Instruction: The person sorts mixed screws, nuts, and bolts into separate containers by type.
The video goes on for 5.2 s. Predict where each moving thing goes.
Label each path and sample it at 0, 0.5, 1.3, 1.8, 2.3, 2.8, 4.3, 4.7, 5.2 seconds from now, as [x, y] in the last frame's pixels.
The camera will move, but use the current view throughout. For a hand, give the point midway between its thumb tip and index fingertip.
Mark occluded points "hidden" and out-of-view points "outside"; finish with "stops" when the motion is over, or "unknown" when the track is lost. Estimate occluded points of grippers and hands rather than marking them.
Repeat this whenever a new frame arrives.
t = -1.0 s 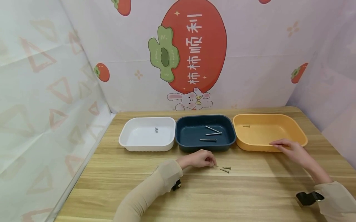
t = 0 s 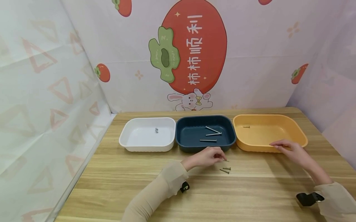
small brass screw: [228, 161] [233, 156] [242, 147] [245, 142] [248, 138] [250, 137] [248, 129] stops
left hand: [225, 162] [233, 157] [242, 148] [244, 144] [247, 140] [250, 138] [244, 152] [240, 158] [236, 163]

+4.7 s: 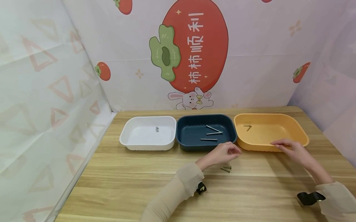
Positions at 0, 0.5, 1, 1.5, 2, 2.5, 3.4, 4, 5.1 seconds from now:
small brass screw: [228, 167] [228, 167] [228, 167] [228, 167] [229, 167] [229, 167] [230, 166] [233, 165] [243, 159]
left hand: [241, 157] [237, 162] [233, 165] [231, 167] [231, 168] [231, 168] [231, 167] [234, 165] [245, 160]

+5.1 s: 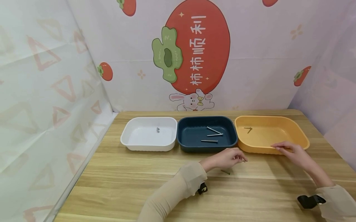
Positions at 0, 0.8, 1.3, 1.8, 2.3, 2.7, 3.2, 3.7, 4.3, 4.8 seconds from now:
small brass screw: [244, 161] [248, 148] [249, 142] [251, 139] hidden hidden hidden hidden hidden hidden
left hand: [246, 162] [251, 149] [252, 143] [252, 141] [253, 139] [252, 144] [250, 153] [245, 160] [237, 165] [232, 170]

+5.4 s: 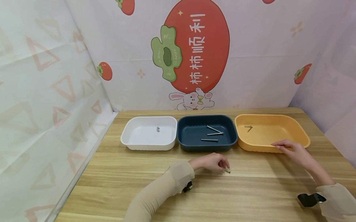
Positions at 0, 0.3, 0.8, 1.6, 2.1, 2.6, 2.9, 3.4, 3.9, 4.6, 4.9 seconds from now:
brass screw: [226, 171] [226, 171] [226, 171] [227, 172] [227, 172] [228, 171] [232, 168] [238, 162] [244, 154] [248, 143] [251, 140]
left hand: [227, 171] [227, 172] [227, 173] [228, 173] [228, 173] [228, 171] [231, 169] [238, 164] [245, 156] [248, 146] [251, 142]

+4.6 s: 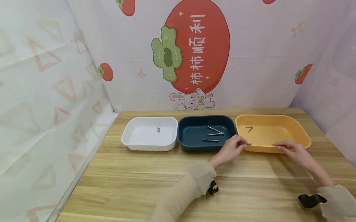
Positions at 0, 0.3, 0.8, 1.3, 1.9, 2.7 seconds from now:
brass screw: [249, 144] [251, 141] [252, 138] [253, 137] [249, 133] [249, 133]
left hand: [249, 146] [252, 143] [254, 140] [254, 139] [253, 139] [244, 143]

